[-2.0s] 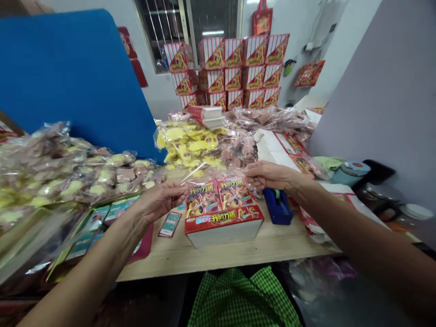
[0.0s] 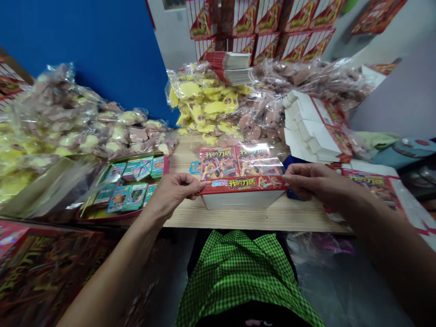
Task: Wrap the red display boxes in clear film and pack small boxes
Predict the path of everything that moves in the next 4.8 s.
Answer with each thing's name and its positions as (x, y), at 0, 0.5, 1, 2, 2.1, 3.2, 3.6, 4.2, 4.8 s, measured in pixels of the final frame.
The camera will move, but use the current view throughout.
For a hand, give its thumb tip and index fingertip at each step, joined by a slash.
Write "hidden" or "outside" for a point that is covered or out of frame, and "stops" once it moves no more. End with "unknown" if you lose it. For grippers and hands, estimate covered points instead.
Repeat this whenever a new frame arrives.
clear plastic film: (242, 166) (237, 169) (238, 169) (237, 164) (237, 163) (234, 163) (236, 168) (238, 176) (235, 160)
left hand: (205, 185)/(196, 190) (210, 189)/(197, 189) (214, 187)/(199, 189) unknown
right hand: (273, 179)/(291, 185) (274, 178)/(287, 183) (274, 181)/(287, 187) (285, 175)/(277, 171) (256, 157)/(259, 160) (247, 146)/(250, 147) unknown

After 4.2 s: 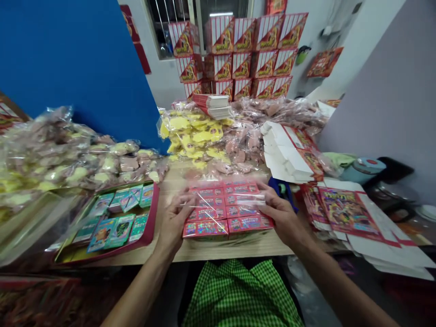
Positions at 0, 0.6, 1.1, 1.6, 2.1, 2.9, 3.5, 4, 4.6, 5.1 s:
red display box: (227, 212) (226, 209) (223, 211) (225, 210) (220, 206) stops
clear plastic film: (225, 202) (222, 186) (219, 184) (223, 196) (220, 207) (224, 204) (219, 208) stops
left hand: (196, 199)/(196, 200) (205, 172)/(201, 178) (206, 179)/(199, 178) unknown
right hand: (258, 202)/(259, 207) (239, 174)/(245, 177) (237, 169)/(244, 173) (238, 179)/(243, 179) (255, 212)/(259, 216) (203, 204)/(198, 204) (190, 215)/(195, 225) (196, 211)/(195, 222) (191, 215)/(187, 217) (198, 203)/(198, 206)

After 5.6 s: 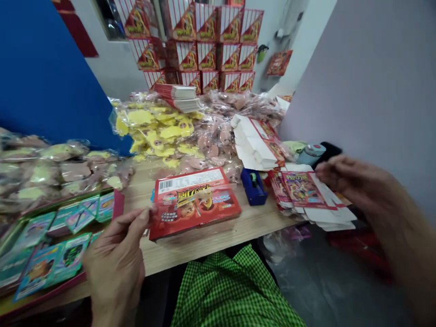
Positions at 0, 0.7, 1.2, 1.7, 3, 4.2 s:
red display box: (194, 203) (194, 203) (194, 203) (194, 203) (195, 199) (195, 221)
clear plastic film: (194, 204) (195, 210) (197, 207) (197, 210) (191, 196) (195, 217)
left hand: (146, 209)/(140, 210) (145, 213)/(139, 213) (150, 209)/(142, 209) (157, 213)/(147, 210) (158, 199)/(162, 204) (160, 227)/(161, 216)
right hand: (323, 162)/(320, 169) (206, 195)/(207, 202) (339, 208)/(346, 231) unknown

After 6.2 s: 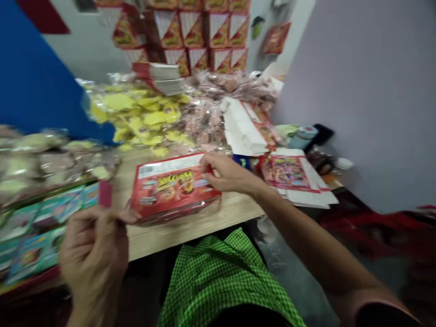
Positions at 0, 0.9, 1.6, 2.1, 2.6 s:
clear plastic film: (175, 193) (163, 211) (175, 181) stops
right hand: (205, 178)/(204, 177) (242, 224)/(245, 231) (209, 167)/(214, 169) (200, 170)/(211, 170) (203, 170)/(214, 172)

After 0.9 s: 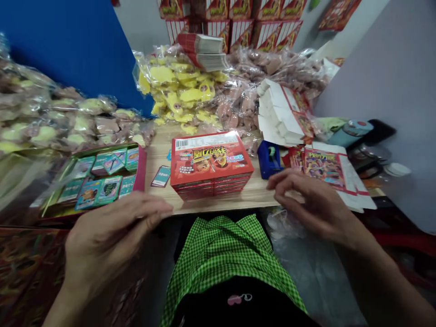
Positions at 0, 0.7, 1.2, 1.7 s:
clear plastic film: (211, 167) (211, 150) stops
left hand: (167, 210)/(174, 211) (179, 145)/(176, 148) (178, 149)/(174, 142) (177, 149)/(168, 137)
right hand: (279, 196)/(282, 203) (244, 144)/(248, 146) (236, 144)/(244, 147) (236, 146)/(246, 150)

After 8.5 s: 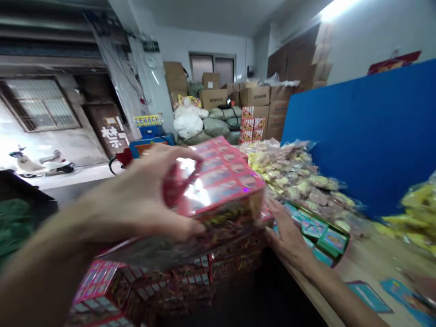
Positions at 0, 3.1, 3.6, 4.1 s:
red display box: (208, 200) hidden (102, 274) (107, 264)
clear plastic film: (208, 193) hidden (102, 268) (107, 259)

